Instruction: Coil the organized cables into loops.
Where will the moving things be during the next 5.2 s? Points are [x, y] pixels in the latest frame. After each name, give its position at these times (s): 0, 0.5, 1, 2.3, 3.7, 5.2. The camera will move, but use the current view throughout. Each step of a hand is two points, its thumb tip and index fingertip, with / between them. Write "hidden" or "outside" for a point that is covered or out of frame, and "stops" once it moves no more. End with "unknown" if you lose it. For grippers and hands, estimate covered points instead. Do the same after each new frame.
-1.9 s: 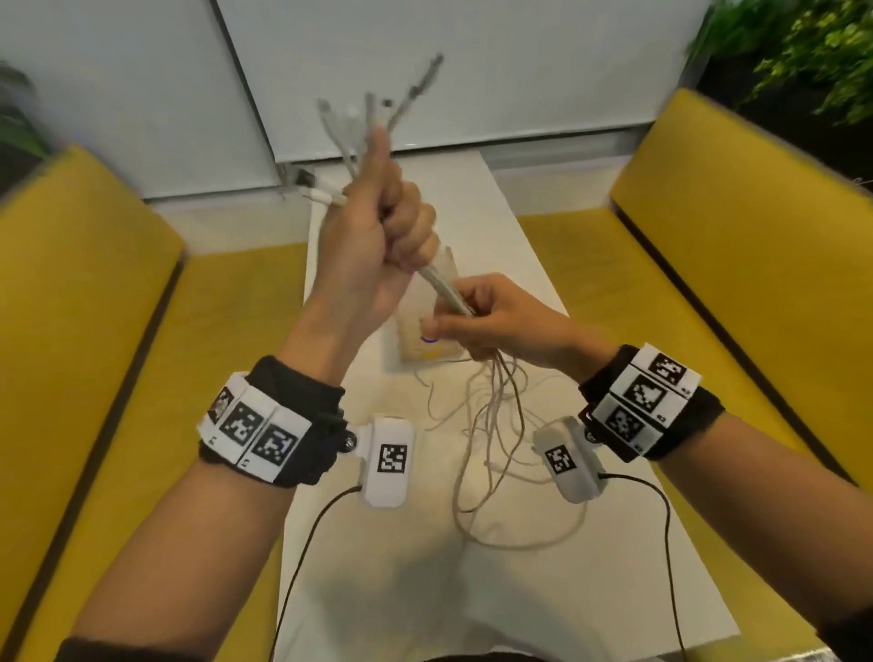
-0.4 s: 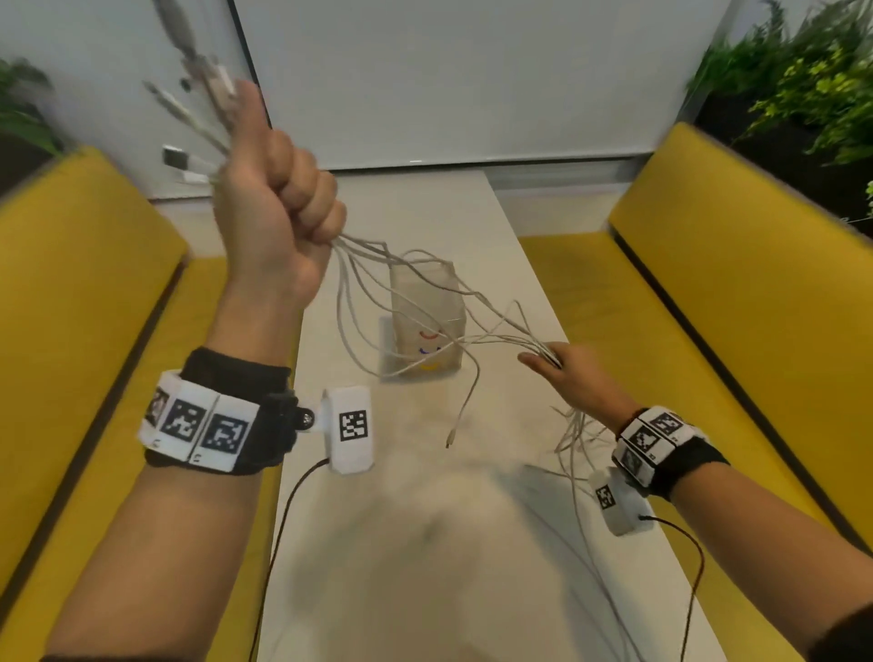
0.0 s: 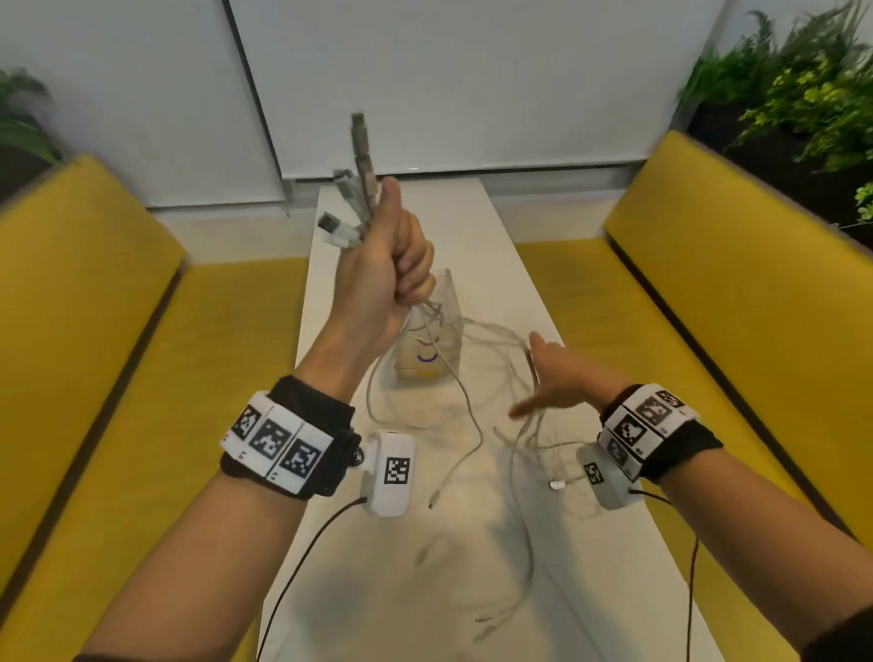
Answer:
bundle of white cables: [439, 322] [464, 338] [451, 323] [458, 310] [441, 310] [437, 319]
left hand: [394, 188]/[392, 259] [421, 211]/[407, 282] [365, 206]/[350, 277] [396, 201]/[371, 256] [426, 224]/[410, 272] [425, 235]/[412, 275]
right hand: [507, 412]/[533, 341] [448, 369]/[463, 376] [573, 337]/[597, 322] [596, 352]/[606, 304] [450, 311]/[462, 319] [453, 317]/[443, 311]

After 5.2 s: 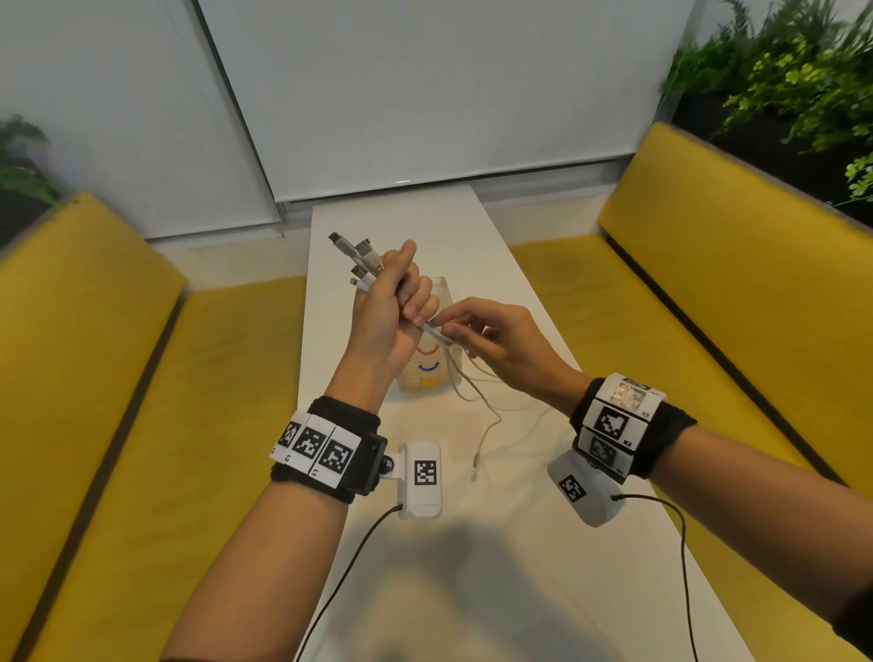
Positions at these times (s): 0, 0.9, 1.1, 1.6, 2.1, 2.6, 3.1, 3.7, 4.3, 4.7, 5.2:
bundle of white cables: [431, 330] [446, 335] [447, 333] [451, 340] [454, 343] [457, 353] [476, 321] [462, 320] [474, 316] [440, 293] [443, 285]
left hand: [413, 249]/[402, 289] [411, 233]/[401, 289] [435, 241]/[406, 297] [435, 235]/[414, 311] [445, 236]/[443, 303] [459, 247]/[444, 327] [515, 360]/[471, 391] [479, 319]/[465, 347] [434, 261]/[460, 317] [434, 244]/[474, 263] [485, 260]/[480, 276]
right hand: [447, 327]/[437, 321] [422, 355]/[422, 320] [421, 338]/[450, 358] [410, 336]/[443, 363] [419, 340]/[454, 372] [422, 359]/[452, 374] [466, 341]/[480, 343] [446, 296]/[469, 310] [455, 270]/[457, 317] [437, 298]/[434, 315] [442, 340]/[456, 368]

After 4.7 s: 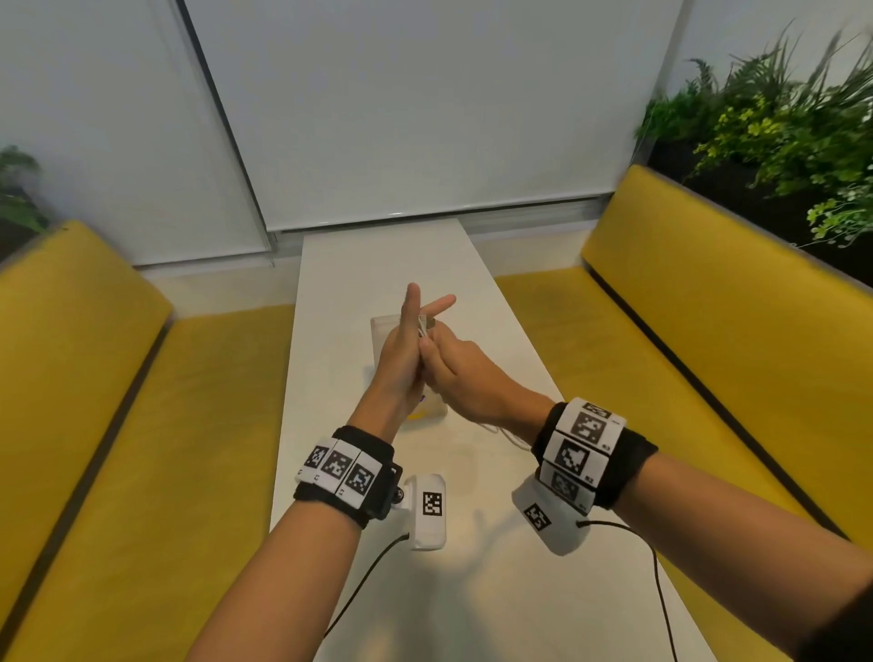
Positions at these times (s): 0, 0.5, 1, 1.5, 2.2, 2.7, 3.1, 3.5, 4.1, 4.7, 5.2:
bundle of white cables: [424, 332] [426, 325] [473, 375] [451, 382] [407, 335] [421, 341] [503, 424] [433, 399] [423, 358] [427, 345] [440, 347]
left hand: [418, 285]/[458, 302] [467, 302]/[462, 317] [512, 402]/[483, 413] [487, 407]/[456, 406] [450, 323]/[438, 311] [447, 363]/[479, 306] [497, 471]/[498, 464] [453, 433]/[451, 439] [448, 372]/[435, 398] [464, 345]/[473, 334] [478, 349]/[469, 380]
right hand: [421, 337]/[418, 353] [425, 379]/[439, 406] [472, 411]/[467, 410] [457, 360]/[473, 386] [428, 357]/[422, 374] [415, 423]/[449, 435] [467, 405]/[475, 404] [453, 374]/[474, 392] [447, 359]/[448, 380] [438, 399]/[429, 405] [416, 407]/[404, 416]

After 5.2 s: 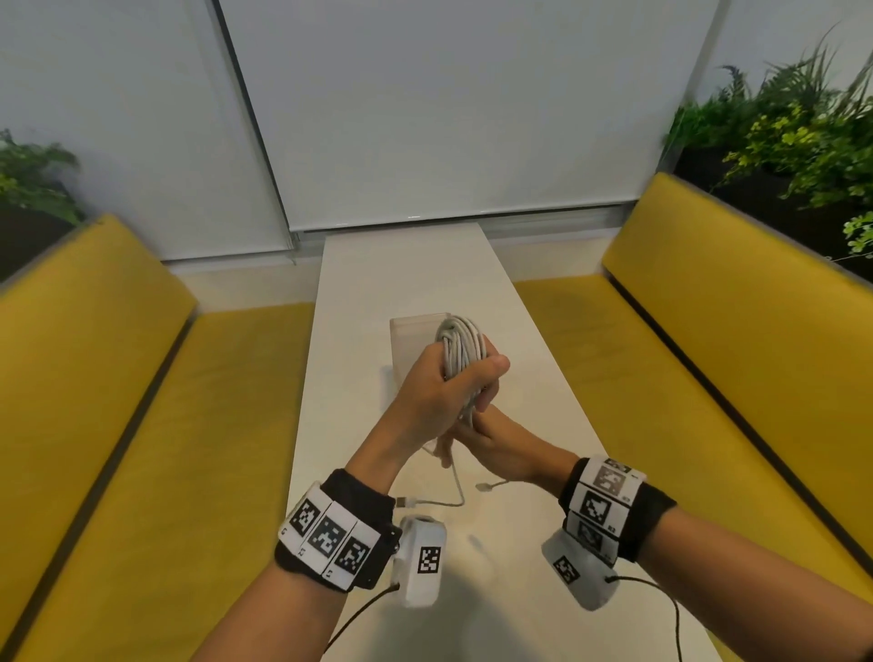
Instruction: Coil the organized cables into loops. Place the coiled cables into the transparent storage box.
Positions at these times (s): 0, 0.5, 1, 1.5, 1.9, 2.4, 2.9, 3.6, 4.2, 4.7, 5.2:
bundle of white cables: [462, 351] [488, 396] [469, 412] [448, 392] [445, 392] [450, 385] [453, 380] [456, 362] [490, 356] [492, 335] [477, 324]
left hand: [501, 354]/[491, 385] [519, 427]/[503, 441] [499, 445]/[467, 468] [496, 403]/[474, 438] [487, 395]/[462, 435] [482, 384]/[480, 420] [468, 422]/[464, 428] [488, 394]/[482, 391] [451, 368]/[439, 372] [503, 369]/[514, 375] [491, 341]/[509, 353]
right hand: [437, 409]/[423, 417] [456, 451]/[445, 443] [469, 392]/[479, 410] [467, 374]/[467, 419] [470, 386]/[459, 409] [496, 345]/[453, 359] [457, 377]/[444, 387] [474, 350]/[449, 361] [509, 346]/[493, 355] [508, 327]/[494, 342] [492, 324]/[478, 334]

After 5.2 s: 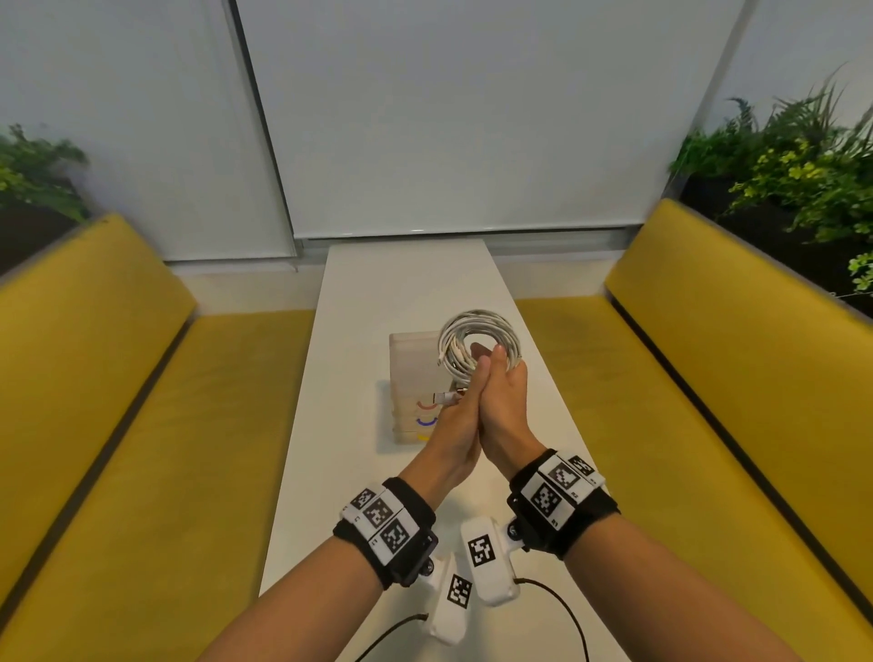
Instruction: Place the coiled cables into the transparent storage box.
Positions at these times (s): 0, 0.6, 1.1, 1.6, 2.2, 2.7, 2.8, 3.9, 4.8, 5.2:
bundle of white cables: [479, 348] [459, 360] [438, 374] [390, 414] [378, 421] [398, 404] [411, 395] [445, 414] [437, 404] [436, 413]
transparent storage box drawer: [421, 375] [421, 375] [421, 375] [421, 375] [420, 374] [426, 404] [428, 409] [436, 409] stops
left hand: [493, 367]/[510, 379] [449, 351]/[462, 362] [419, 357]/[435, 379] [370, 383]/[383, 412] [354, 389]/[373, 419] [386, 369]/[385, 398] [410, 373]/[396, 380] [461, 444]/[453, 406] [443, 419]/[460, 379] [439, 443]/[460, 412]
right hand: [494, 349]/[479, 358] [470, 382]/[451, 379] [436, 400]/[438, 417] [437, 428]/[428, 432] [419, 406]/[421, 410] [436, 443]/[437, 442] [438, 451]/[438, 449] [449, 460]/[445, 449] stops

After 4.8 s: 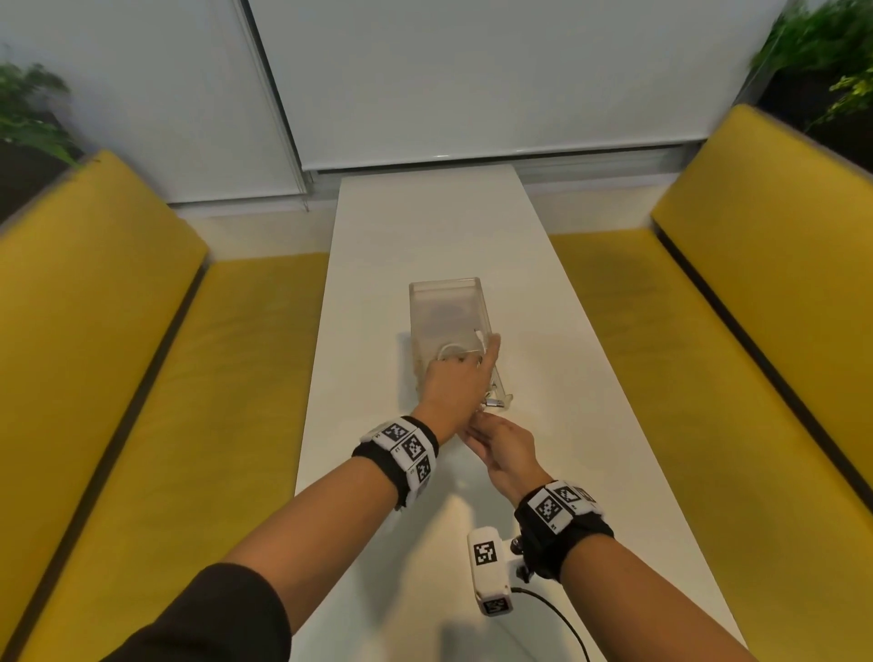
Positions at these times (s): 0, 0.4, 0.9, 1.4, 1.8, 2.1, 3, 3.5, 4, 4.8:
transparent storage box drawer: [464, 374] [464, 377] [464, 375] [463, 376] [463, 372] [465, 370] [463, 370] [461, 371] [459, 371] [457, 358]
left hand: [471, 382]/[491, 337] [467, 409]/[491, 374] [474, 381]/[476, 356] [476, 400]/[473, 373] [475, 386]/[478, 369] [451, 405]/[475, 367] [466, 385]/[461, 384] [453, 415]/[464, 407] [456, 389]/[462, 383] [440, 388]/[462, 368]
right hand: [470, 421]/[467, 415] [473, 424]/[471, 413] [475, 423]/[471, 415] [471, 421]/[469, 412] [474, 418]/[470, 407] [473, 411]/[472, 411] [472, 414]/[476, 410] [470, 414]/[470, 411] [469, 411]/[466, 411] [466, 395]/[463, 395]

